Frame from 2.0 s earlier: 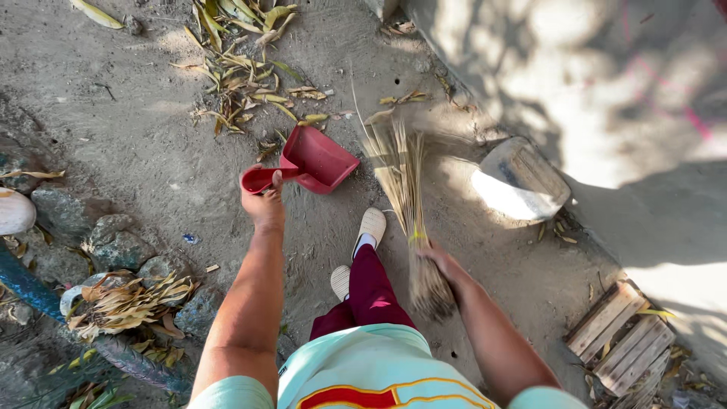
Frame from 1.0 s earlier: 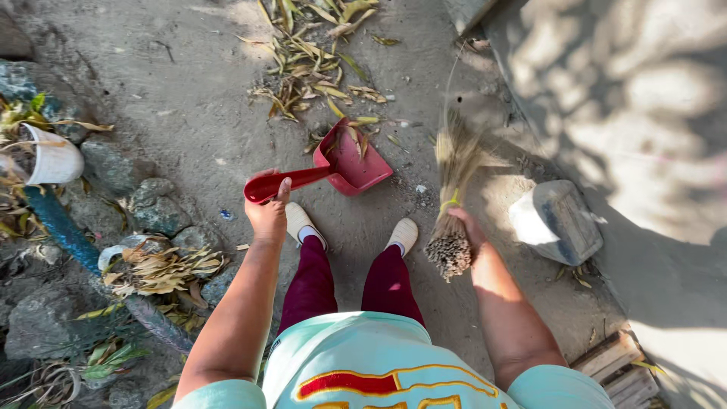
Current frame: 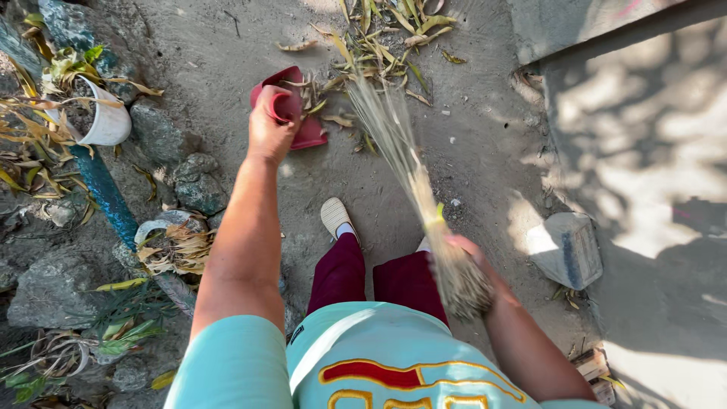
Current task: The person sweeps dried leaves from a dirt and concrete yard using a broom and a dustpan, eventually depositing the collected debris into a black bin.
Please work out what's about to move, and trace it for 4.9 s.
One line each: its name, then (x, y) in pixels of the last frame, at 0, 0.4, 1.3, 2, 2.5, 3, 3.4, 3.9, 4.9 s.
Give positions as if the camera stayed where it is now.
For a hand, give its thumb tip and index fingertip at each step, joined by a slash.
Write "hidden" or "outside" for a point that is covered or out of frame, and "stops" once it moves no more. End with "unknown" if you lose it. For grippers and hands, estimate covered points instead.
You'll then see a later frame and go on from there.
stick broom with yellow tie: (418, 193) (365, 189) (449, 135) (415, 108) (448, 7) (409, 113) (429, 104) (426, 159) (393, 68)
red long-handled dustpan: (289, 111) (273, 103) (315, 88) (329, 77) (317, 78) (290, 57) (278, 45) (262, 45) (261, 37)
pile of dried leaves: (381, 45) (381, 45) outside (355, 27) (326, 28) (309, 49) (325, 47) (315, 60) (304, 55)
left hand: (295, 119)/(289, 99) (302, 120)/(298, 99) (287, 86)/(271, 79) (328, 92)/(318, 79) (324, 87)/(314, 75) (288, 57)/(274, 37) (283, 60)/(276, 37) (289, 70)/(281, 45) (269, 57)/(262, 40)
right hand: (445, 236)/(427, 244) (374, 203)/(363, 210) (487, 177)/(467, 176) (421, 144)/(423, 123) (468, 54)/(468, 30) (452, 157)/(447, 128) (426, 126)/(421, 137) (448, 191)/(436, 196) (385, 106)/(392, 97)

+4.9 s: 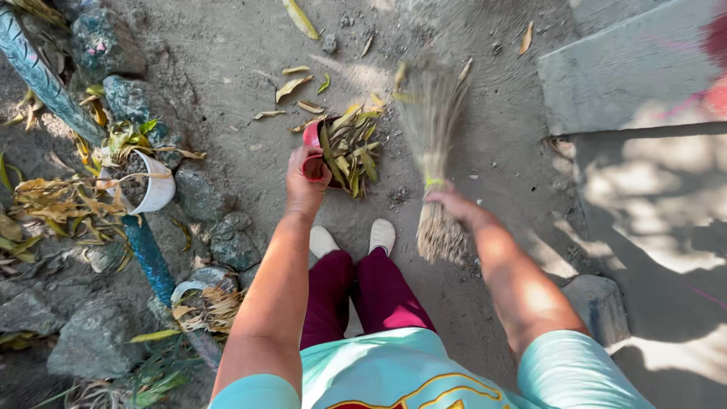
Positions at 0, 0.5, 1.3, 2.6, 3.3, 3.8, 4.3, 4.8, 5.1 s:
stick broom with yellow tie: (434, 165) (352, 233) (264, 121) outside outside hidden hidden hidden hidden
red long-handled dustpan: (318, 153) (281, 160) (56, 73) outside hidden hidden hidden hidden hidden
pile of dried leaves: (350, 148) (335, 142) (166, 6) outside outside hidden hidden hidden hidden
left hand: (324, 170)/(319, 156) (240, 150)/(239, 153) outside outside unknown
right hand: (426, 202)/(431, 188) (361, 290)/(380, 249) (309, 205)/(322, 140) outside outside unknown

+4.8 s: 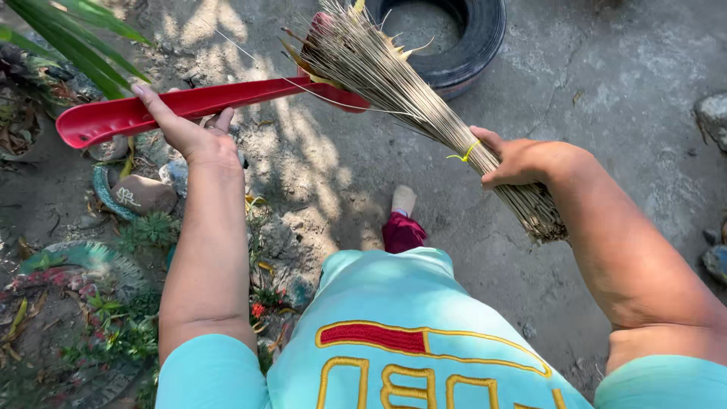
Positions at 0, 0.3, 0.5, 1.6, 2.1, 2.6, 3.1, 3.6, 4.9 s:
stick broom with yellow tie: (432, 117) outside outside outside outside outside outside outside outside
red long-handled dustpan: (261, 90) outside outside outside outside outside outside outside outside
pile of dried leaves: (341, 57) outside outside outside outside stops
left hand: (138, 94)/(153, 98) outside outside outside outside outside outside outside outside
right hand: (486, 184)/(473, 124) (499, 34)/outside outside outside outside outside outside outside outside

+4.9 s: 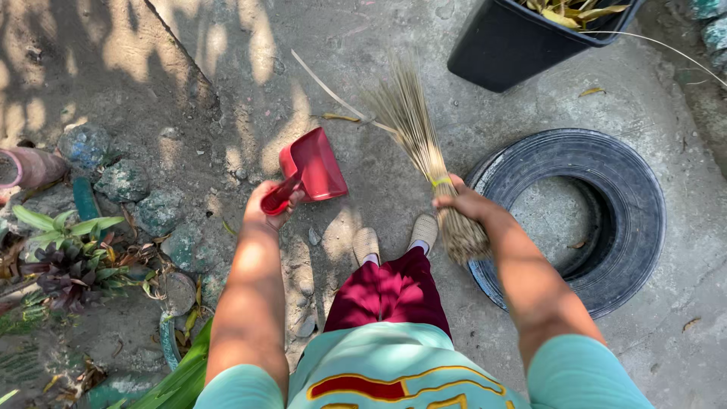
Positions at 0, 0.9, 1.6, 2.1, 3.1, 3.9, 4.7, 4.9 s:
stick broom with yellow tie: (429, 165) (435, 225) (635, 199) (628, 258) outside outside outside outside
red long-handled dustpan: (304, 174) (319, 134) outside outside outside outside outside outside
left hand: (277, 182)/(294, 184) (277, 197)/(299, 187) (516, 131)/(524, 39) (609, 85)/(648, 22) outside outside outside outside
right hand: (434, 204)/(442, 173) (478, 325)/(482, 261) (582, 294)/(611, 263) (526, 330)/(547, 318) outside outside outside outside

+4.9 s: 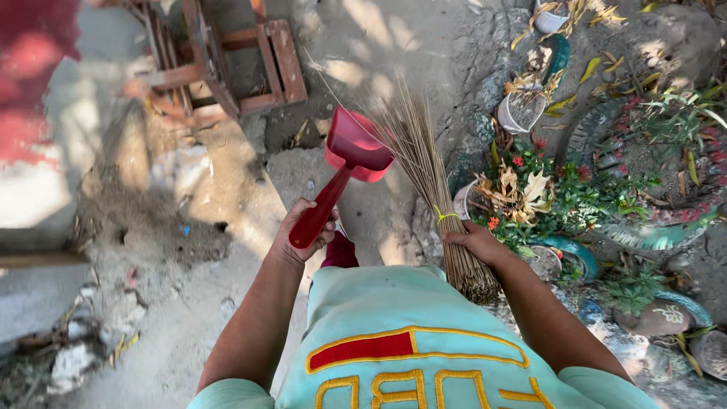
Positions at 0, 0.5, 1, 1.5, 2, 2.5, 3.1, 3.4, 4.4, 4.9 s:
stick broom with yellow tie: (433, 191) (411, 89) outside outside outside outside outside outside outside outside
red long-handled dustpan: (348, 166) (321, 39) outside outside outside outside outside outside outside outside
left hand: (313, 204)/(332, 203) (297, 62)/(309, 72) outside outside outside outside outside outside outside outside
right hand: (446, 236)/(453, 228) (406, 119)/(409, 127) (420, 9)/(425, 28) outside outside outside outside outside outside outside

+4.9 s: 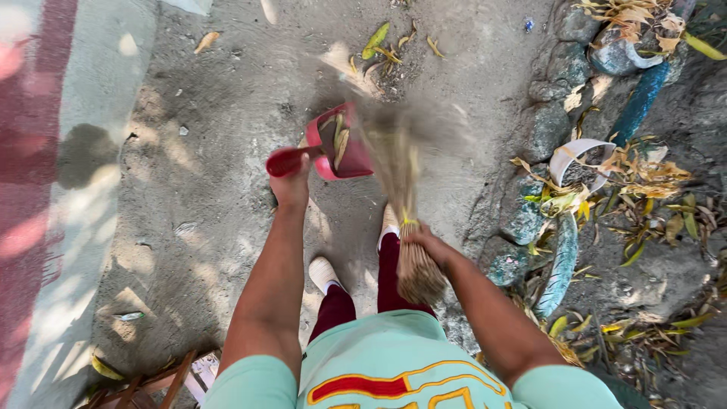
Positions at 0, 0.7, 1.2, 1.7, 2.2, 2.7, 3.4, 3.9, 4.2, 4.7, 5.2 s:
stick broom with yellow tie: (406, 207) (456, 64) (440, 184) (399, 252) (368, 182) (433, 163) (430, 220) (368, 260) (362, 281) (385, 297) (364, 287)
red long-handled dustpan: (324, 150) (316, 188) (308, 224) (303, 252) (321, 248) (326, 260) (336, 298) (319, 322) (308, 324) (306, 328) (307, 321)
left hand: (307, 157)/(294, 151) (265, 239)/(248, 243) (286, 255)/(271, 259) (299, 276)/(282, 278) (330, 275)/(319, 284) (324, 299)/(312, 306) (353, 321)/(338, 328) (316, 353)/(308, 361) (315, 343)/(304, 353) (321, 337)/(308, 345) (320, 338)/(306, 345)
right hand: (407, 234)/(412, 217) (450, 87)/(456, 75) (482, 215)/(472, 184) (436, 285)/(428, 251) (387, 210)/(392, 201) (471, 176)/(454, 152) (455, 241)/(456, 236) (393, 272)/(371, 243) (393, 289)/(373, 257) (414, 309)/(409, 293) (386, 308)/(384, 280)

